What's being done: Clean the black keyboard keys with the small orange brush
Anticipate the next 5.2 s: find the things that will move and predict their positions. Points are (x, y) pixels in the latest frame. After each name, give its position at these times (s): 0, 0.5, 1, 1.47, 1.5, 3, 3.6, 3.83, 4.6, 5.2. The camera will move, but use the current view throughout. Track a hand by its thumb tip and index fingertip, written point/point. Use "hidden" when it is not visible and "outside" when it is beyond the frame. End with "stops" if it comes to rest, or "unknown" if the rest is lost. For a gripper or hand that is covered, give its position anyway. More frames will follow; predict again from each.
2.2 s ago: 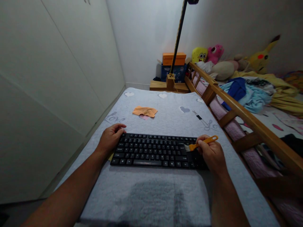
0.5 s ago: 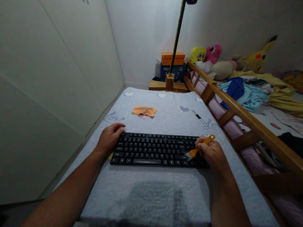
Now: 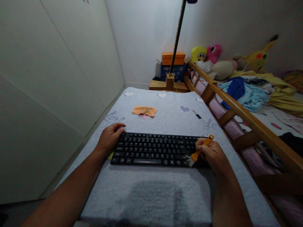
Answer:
small orange brush: (201, 150) (205, 141) (202, 144) (201, 147) (201, 147) (190, 147) (195, 141) (188, 142) (200, 142) (189, 143)
right hand: (198, 148)/(198, 151) (201, 139)/(200, 141) (199, 141)/(197, 145) (198, 146)/(197, 149) (199, 146)/(197, 149) (188, 147)/(186, 147) (193, 140)/(190, 141) (185, 142)/(182, 142) (198, 142)/(195, 144) (187, 143)/(185, 145)

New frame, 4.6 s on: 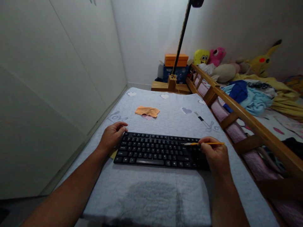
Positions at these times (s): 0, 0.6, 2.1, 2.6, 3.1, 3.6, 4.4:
small orange brush: (204, 144) (192, 144) (195, 142) (191, 143) (191, 143) (191, 139) (189, 131)
right hand: (201, 144)/(199, 145) (191, 144)/(188, 146) (192, 141)/(189, 142) (189, 142)/(186, 143) (189, 142)/(186, 143) (189, 137)/(186, 140) (186, 129)/(184, 132)

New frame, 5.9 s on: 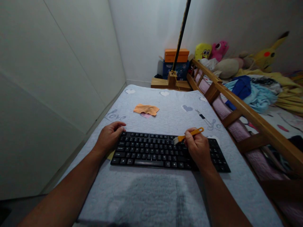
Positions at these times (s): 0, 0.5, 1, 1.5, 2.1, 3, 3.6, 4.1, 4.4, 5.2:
small orange brush: (188, 136) (189, 133) (189, 133) (189, 133) (188, 134) (193, 135) (192, 136) (194, 133) (192, 136) (193, 136)

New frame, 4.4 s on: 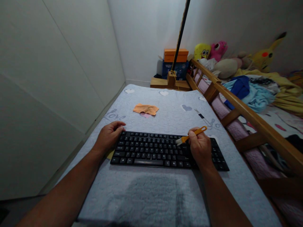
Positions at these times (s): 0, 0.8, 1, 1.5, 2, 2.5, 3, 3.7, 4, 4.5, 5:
small orange brush: (191, 136) (192, 135) (191, 135) (191, 132) (195, 133) (195, 135) (193, 133) (196, 132) stops

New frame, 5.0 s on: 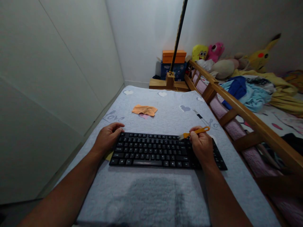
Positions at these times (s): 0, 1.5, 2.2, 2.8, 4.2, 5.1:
small orange brush: (194, 132) (199, 133) (207, 135) (201, 137) (202, 137) (206, 132)
right hand: (192, 131)/(190, 134) (197, 132)/(194, 134) (205, 133)/(202, 137) (199, 134)/(198, 138) (199, 133)/(198, 138) (203, 131)/(200, 133)

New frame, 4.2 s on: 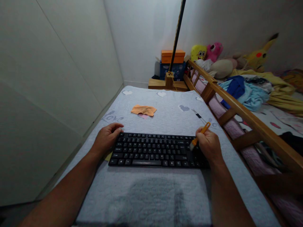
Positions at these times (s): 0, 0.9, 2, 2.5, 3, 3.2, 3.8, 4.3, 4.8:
small orange brush: (200, 136) (204, 131) (202, 131) (204, 136) (204, 132) (210, 134) (210, 138) (210, 134) (214, 136)
right hand: (197, 132)/(196, 137) (202, 130)/(199, 132) (199, 129)/(196, 131) (201, 135)/(200, 138) (202, 131)/(199, 133) (207, 132)/(205, 134) (207, 136)/(205, 139) (207, 133)/(205, 135) (211, 134)/(209, 137)

